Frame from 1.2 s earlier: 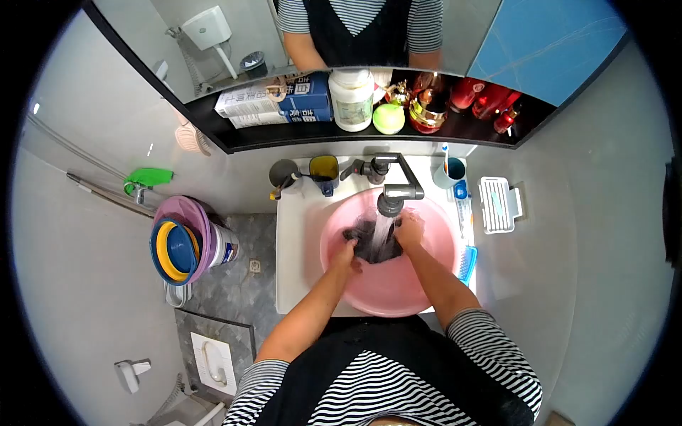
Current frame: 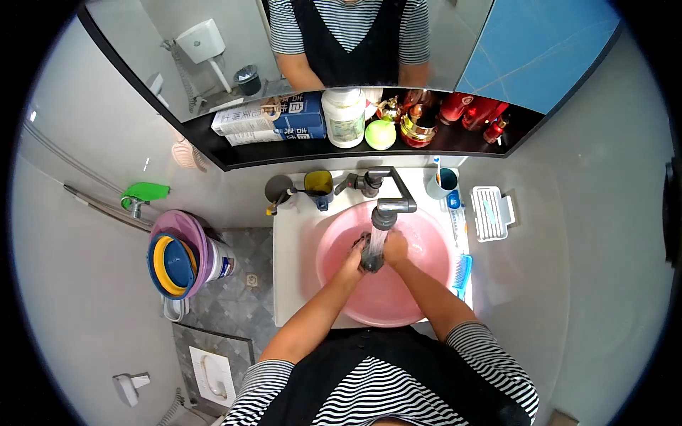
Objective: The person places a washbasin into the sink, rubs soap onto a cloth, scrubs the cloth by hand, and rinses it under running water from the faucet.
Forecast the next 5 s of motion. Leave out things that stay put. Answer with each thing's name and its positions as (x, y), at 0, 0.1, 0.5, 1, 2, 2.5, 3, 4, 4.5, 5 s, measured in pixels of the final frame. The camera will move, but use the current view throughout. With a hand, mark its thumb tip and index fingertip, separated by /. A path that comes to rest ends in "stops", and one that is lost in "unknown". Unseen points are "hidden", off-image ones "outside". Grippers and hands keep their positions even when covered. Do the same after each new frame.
dark gray cloth: (370, 255) (367, 248) (363, 259) (357, 256) (386, 261) (387, 267) (367, 271) (377, 269) (378, 282) (387, 288)
left hand: (360, 236)/(368, 238) (353, 240)/(361, 244) (357, 241)/(368, 249) (348, 246)/(356, 248) (371, 239)/(364, 227) (349, 215)/(335, 197) (368, 241)/(380, 252) (360, 251)/(362, 257) (370, 260)/(370, 266) (388, 278)/(380, 277)
right hand: (377, 237)/(381, 239) (384, 231)/(387, 232) (360, 258)/(359, 251) (381, 238)/(384, 235) (398, 247)/(389, 246) (400, 252)/(390, 252) (363, 267)/(368, 261) (380, 261)/(382, 252) (383, 284)/(374, 259) (376, 304)/(373, 289)

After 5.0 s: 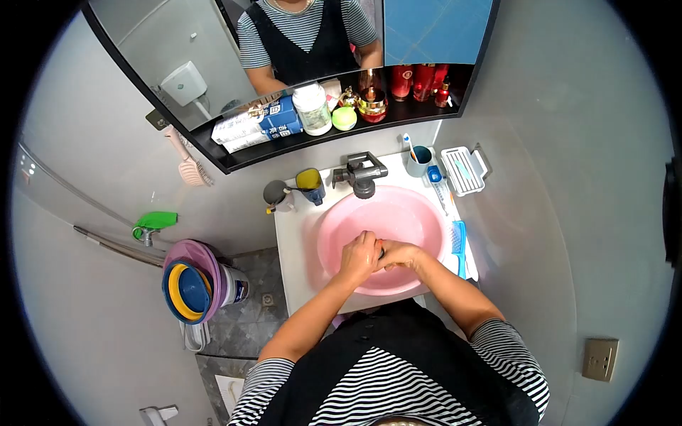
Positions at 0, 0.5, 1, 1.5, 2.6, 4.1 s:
dark gray cloth: (380, 252) (361, 238) (360, 256) stops
left hand: (378, 241)/(372, 242) (359, 226)/(366, 215) (373, 259)/(376, 254) (368, 263)/(369, 241) (365, 248)/(368, 234) (360, 258)/(368, 235)
right hand: (374, 269)/(369, 258) (372, 236)/(365, 228) (373, 249)/(370, 242) (374, 263)/(374, 257) (377, 249)/(372, 241) (360, 273)/(364, 271)

